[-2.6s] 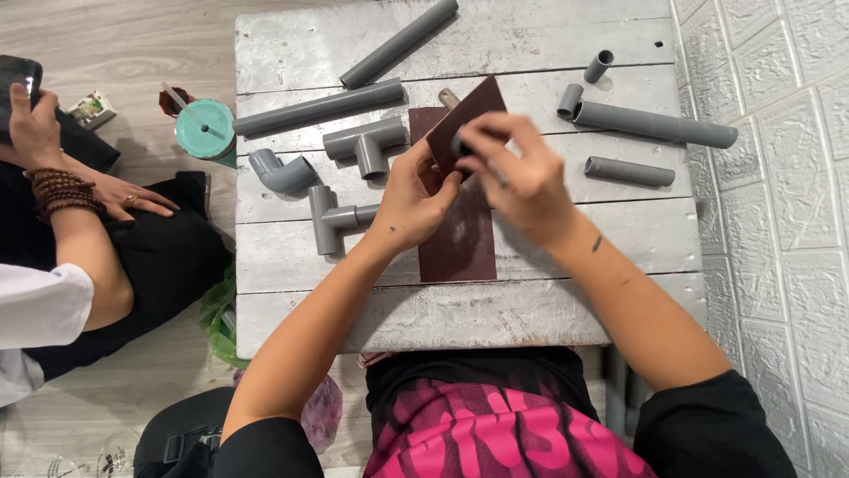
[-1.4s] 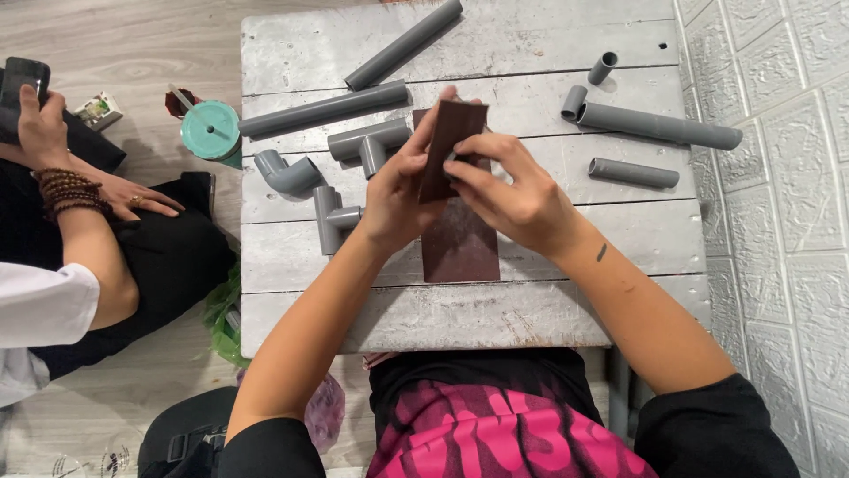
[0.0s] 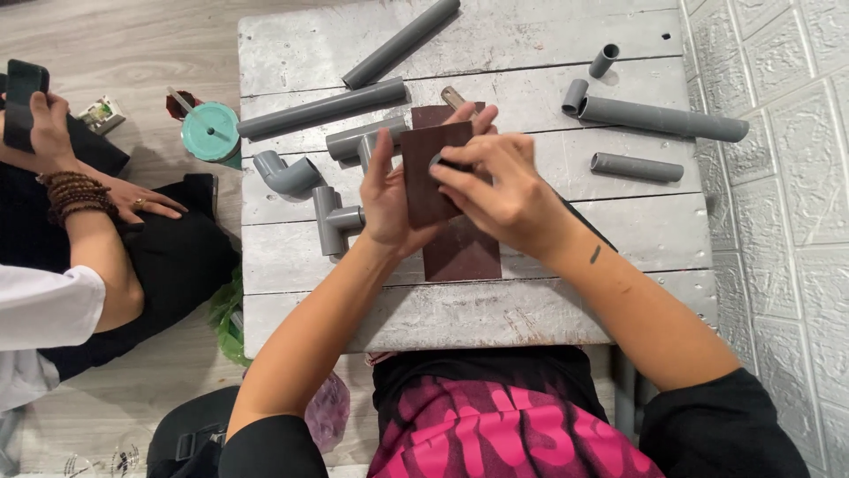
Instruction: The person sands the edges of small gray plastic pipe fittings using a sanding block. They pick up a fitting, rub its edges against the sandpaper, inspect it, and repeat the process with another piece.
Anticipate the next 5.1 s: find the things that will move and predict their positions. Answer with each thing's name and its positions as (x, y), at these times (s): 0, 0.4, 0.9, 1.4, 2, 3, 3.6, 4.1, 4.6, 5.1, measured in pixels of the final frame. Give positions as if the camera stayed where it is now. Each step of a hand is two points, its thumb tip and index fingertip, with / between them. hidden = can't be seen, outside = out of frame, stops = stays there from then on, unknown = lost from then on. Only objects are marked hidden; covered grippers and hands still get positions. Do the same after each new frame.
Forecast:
small gray plastic pipe ring: (440, 166) (447, 163) (432, 183) (445, 161) (443, 170) (432, 190) (439, 179) (427, 180) (424, 179) (434, 184)
left hand: (374, 125)/(469, 99) (372, 123)/(465, 93) (390, 132)/(466, 97) (373, 124)/(461, 94) (385, 130)/(455, 86) (398, 136)/(447, 75) (403, 128)/(443, 76) (411, 153)/(451, 85) (414, 135)/(463, 110) (426, 145)/(446, 155)
right hand: (440, 181)/(436, 170) (442, 181)/(436, 162) (446, 191)/(431, 184) (450, 177)/(436, 171) (459, 182)/(438, 186) (447, 193)/(434, 199) (449, 188)/(439, 189) (444, 191)/(423, 190) (440, 183)/(430, 182) (437, 188)/(430, 178)

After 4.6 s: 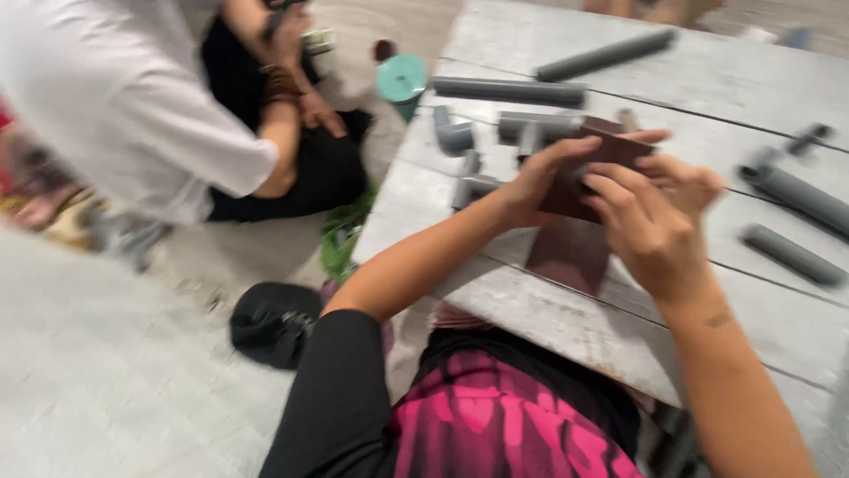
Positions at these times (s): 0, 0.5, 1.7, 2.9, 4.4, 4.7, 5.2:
folded brown sandpaper: (590, 170) (593, 184) (599, 207) (609, 191) (620, 181) (617, 160) (631, 229)
small gray plastic pipe ring: (586, 178) (595, 185) (630, 199) (635, 196) (633, 169) (640, 164) (702, 156)
left hand: (591, 140)/(645, 137) (592, 155)/(603, 173) (621, 196)/(649, 175) (608, 162)/(609, 166) (605, 159)/(642, 127) (600, 140)/(637, 103) (622, 206)/(645, 182)
right hand: (598, 188)/(591, 182) (595, 190)/(593, 178) (629, 203)/(637, 183) (626, 200)/(632, 181) (622, 178)/(634, 161) (632, 172)/(643, 158) (691, 161)/(688, 139)

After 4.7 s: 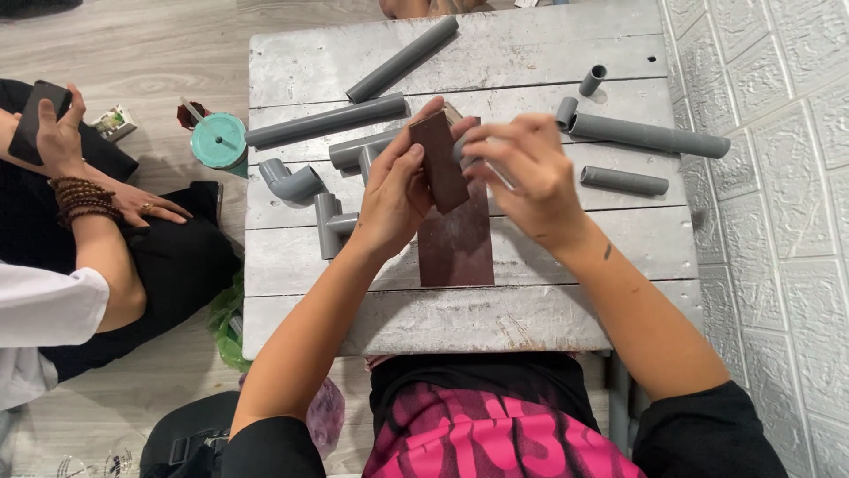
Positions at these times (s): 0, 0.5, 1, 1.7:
folded brown sandpaper: (439, 161) (483, 214) stops
small gray plastic pipe ring: (464, 153) (511, 127) (489, 146) (478, 163)
left hand: (420, 145)/(438, 97) (473, 190)/(482, 160) (457, 187)/(457, 156) (467, 190)/(468, 147)
right hand: (462, 162)/(463, 148) (505, 134)/(493, 116) (479, 162)/(482, 126) (483, 187)/(480, 141)

